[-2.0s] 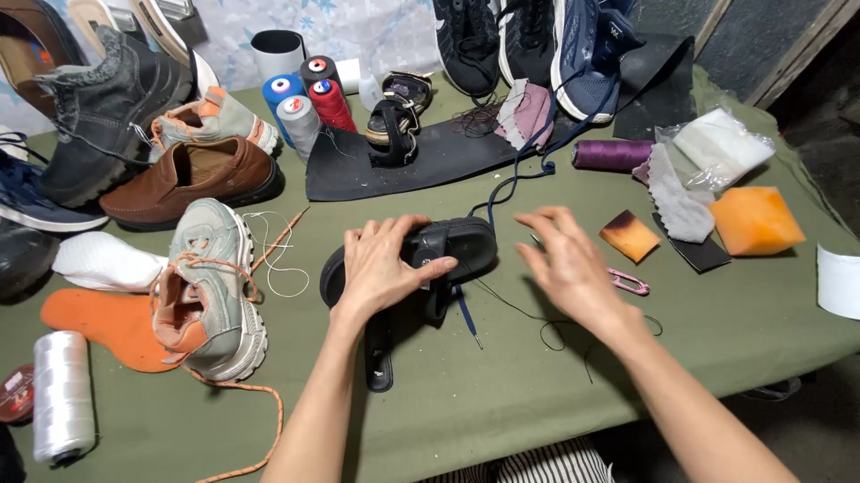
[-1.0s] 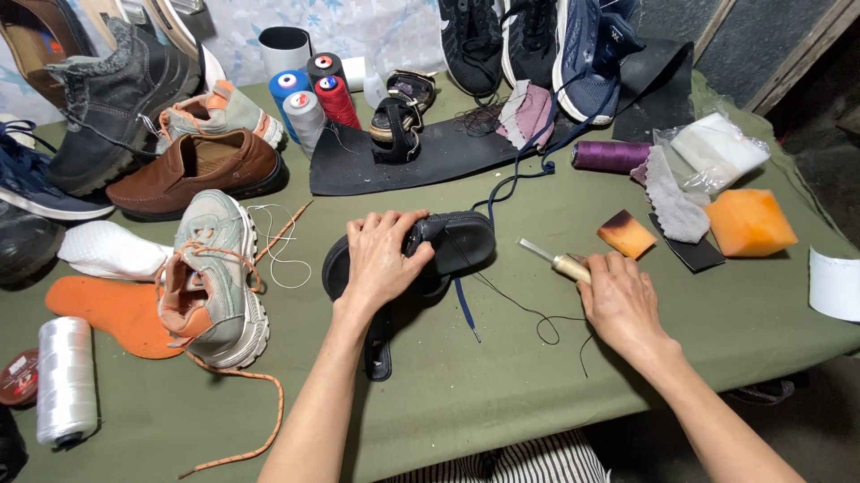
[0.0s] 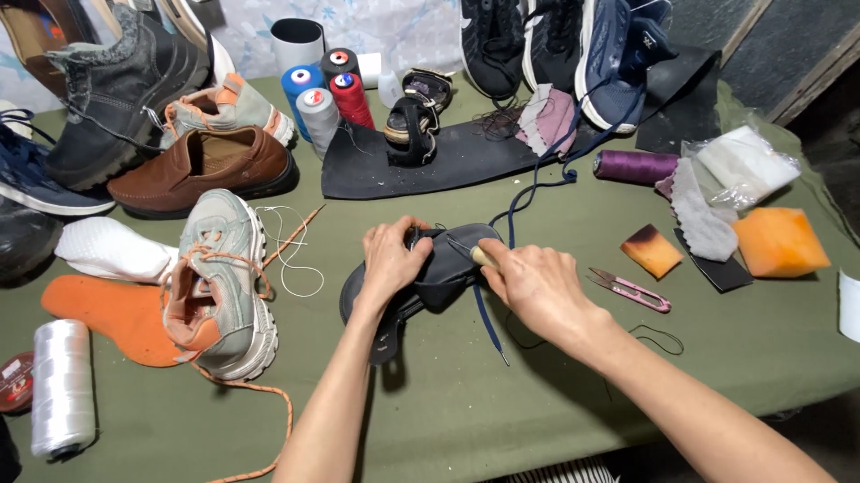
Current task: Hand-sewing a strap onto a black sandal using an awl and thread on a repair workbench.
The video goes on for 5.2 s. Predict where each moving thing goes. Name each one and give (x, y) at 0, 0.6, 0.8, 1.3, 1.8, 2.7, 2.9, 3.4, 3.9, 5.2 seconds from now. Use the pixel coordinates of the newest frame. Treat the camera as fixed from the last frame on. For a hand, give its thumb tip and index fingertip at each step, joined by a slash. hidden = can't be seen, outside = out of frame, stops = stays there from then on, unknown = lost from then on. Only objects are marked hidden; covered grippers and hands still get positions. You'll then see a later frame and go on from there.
wooden-handled awl: (480, 256) (470, 251) (469, 250) (466, 247) (466, 245) (460, 226) (456, 230) (456, 229) (453, 230) hidden
right hand: (491, 265)/(483, 246) (486, 264)/(474, 244) (485, 264)/(474, 242) (481, 260)/(475, 245) (481, 257)/(476, 242) (465, 221)/(469, 221) (469, 225)/(482, 234) (469, 224)/(483, 233) (466, 227)/(480, 233) (452, 226)/(465, 241)

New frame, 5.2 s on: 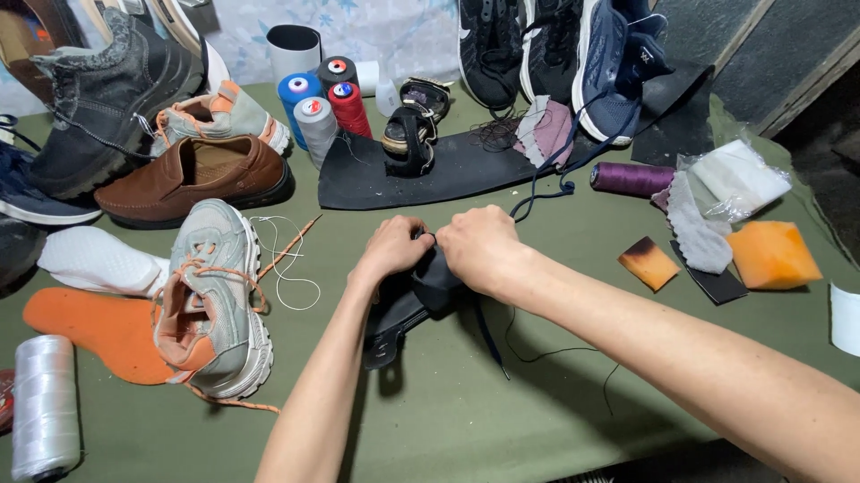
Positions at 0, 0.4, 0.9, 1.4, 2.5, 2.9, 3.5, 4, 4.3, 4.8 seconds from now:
black sandal with strap: (414, 286) (414, 286) (426, 286) (421, 297) (426, 298) (427, 298) (428, 296) stops
left hand: (428, 237)/(428, 241) (433, 252)/(425, 251) stops
right hand: (451, 237)/(463, 252) (457, 234)/(465, 248) (455, 227)/(462, 237) (463, 252)/(475, 266) (473, 256)/(474, 273) (464, 262)/(472, 267) (474, 267)/(471, 256) (461, 256)/(467, 268) (465, 263)/(472, 265) (464, 273)/(477, 276)

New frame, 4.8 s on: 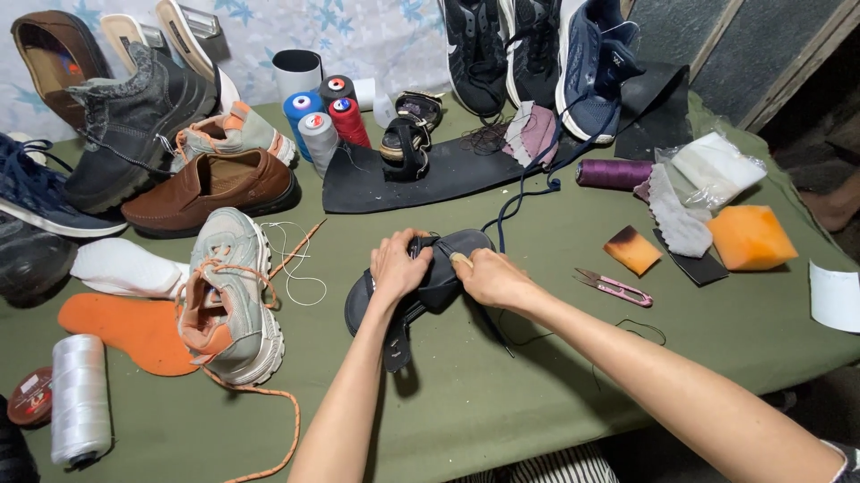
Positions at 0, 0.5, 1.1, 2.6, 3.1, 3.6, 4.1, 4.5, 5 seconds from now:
black sandal with strap: (426, 284) (434, 286) (455, 299) (425, 300) stops
wooden-handled awl: (457, 259) (469, 277) (500, 326) (449, 260) stops
left hand: (430, 251)/(426, 241) (437, 258)/(434, 240) (487, 313)/(467, 289) (424, 264)/(420, 251) stops
right hand: (457, 262)/(471, 267) (470, 287)/(476, 288) (497, 337)/(502, 340) (447, 252)/(458, 280) (467, 274)/(471, 272) (469, 277)/(475, 269) (465, 271)/(471, 271) (449, 257)/(453, 283) (450, 255)/(454, 278)

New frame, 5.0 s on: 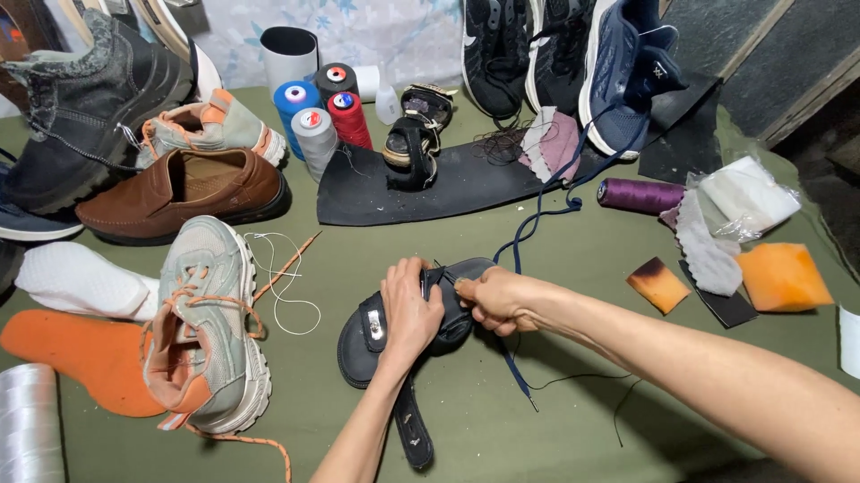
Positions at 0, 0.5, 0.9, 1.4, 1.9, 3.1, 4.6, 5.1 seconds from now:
black sandal with strap: (437, 325) (437, 328) (437, 323) (444, 332) (457, 349) (453, 364) (446, 333) (440, 337)
wooden-handled awl: (462, 287) (458, 286) (453, 283) (468, 311) (515, 373) (509, 425) stops
pink thread snips: (639, 328) (639, 328) (639, 328) (639, 328) (639, 328) (639, 328) (627, 324) (664, 325)
navy blue shoelace: (521, 228) (521, 228) (521, 228) hidden hidden (552, 269) (558, 273) (558, 273)
left hand: (434, 291)/(429, 275) (436, 293)/(431, 276) (436, 293)/(431, 276) (448, 297)/(437, 283) (454, 312)/(438, 290) (469, 294)/(454, 300) (458, 346)/(443, 304) (459, 329)/(437, 291)
right hand: (462, 281)/(465, 306) (459, 289)/(476, 299) (459, 290)/(473, 289) (462, 316)/(479, 302) (491, 363)/(503, 360) (554, 368)/(562, 368) (632, 341)/(637, 324) (683, 343)/(684, 327)

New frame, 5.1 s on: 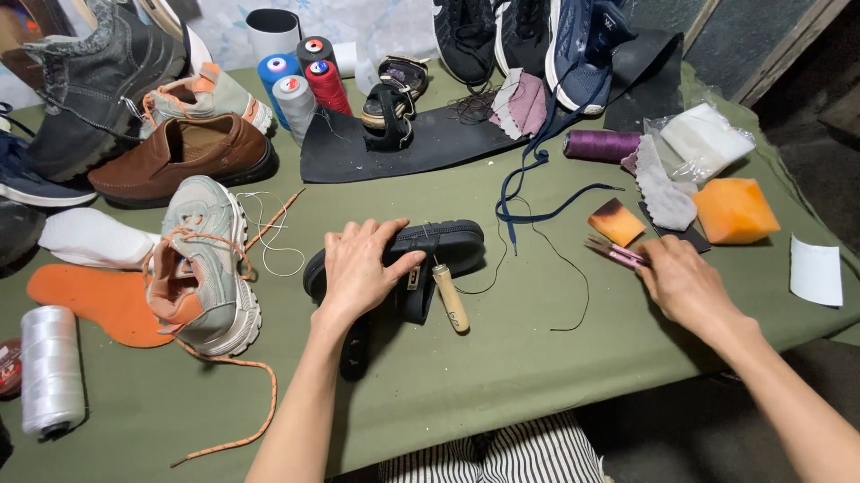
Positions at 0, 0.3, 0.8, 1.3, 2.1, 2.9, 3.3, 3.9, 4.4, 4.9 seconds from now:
pink thread snips: (621, 255) (640, 261) stops
black sewing thread: (543, 237) (543, 237) (536, 235) (497, 262) (499, 254) (501, 267) (497, 261) (485, 268) (478, 272) (469, 272)
left hand: (421, 251)/(404, 224) (415, 250)/(407, 225) (415, 259)/(398, 230) (413, 258)/(391, 230) (400, 224)/(410, 214) (388, 210)/(395, 222) (383, 210)/(386, 217) (382, 210)/(387, 215) (379, 209)/(385, 213) (376, 210)/(382, 210)
right hand: (638, 270)/(641, 257) (564, 264)/(555, 250) (450, 231)/(449, 226) (410, 205)/(412, 224) (410, 210)/(410, 216) (475, 278)/(469, 278) (475, 292)/(478, 293) (489, 267)/(490, 278) (481, 275)/(478, 286) (474, 270)/(469, 280)

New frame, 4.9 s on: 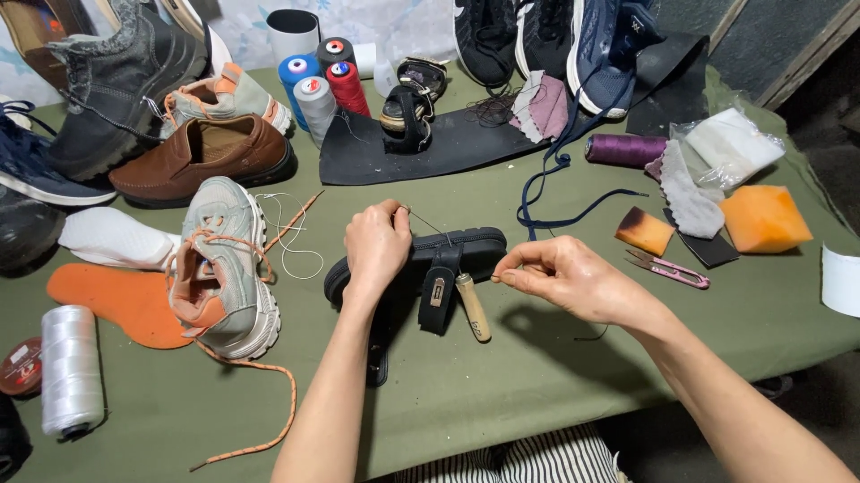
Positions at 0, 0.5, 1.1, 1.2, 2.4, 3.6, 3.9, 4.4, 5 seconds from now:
wooden-handled awl: (472, 305) (472, 305) (472, 305) (472, 305) (472, 305) (472, 305) (472, 305) (472, 305) (459, 260)
black sewing thread: (492, 278) (487, 271) (489, 279) (490, 281) (494, 288) (461, 227) (467, 215) (528, 251) (528, 251)
left hand: (399, 214)/(404, 213) (388, 218)/(390, 191) (403, 216)/(409, 206) (418, 217)/(417, 226) (436, 236)/(428, 231) (445, 250)/(433, 236) (446, 249)/(434, 237) (440, 239)/(432, 232) (436, 210)/(429, 215)
right hand: (505, 279)/(498, 289) (501, 268)/(490, 275) (503, 274)/(490, 284) (504, 276)/(492, 288) (509, 292)/(500, 299) (469, 213)/(469, 219) (476, 196)/(474, 200) (558, 259)/(549, 242) (455, 274)/(466, 269)

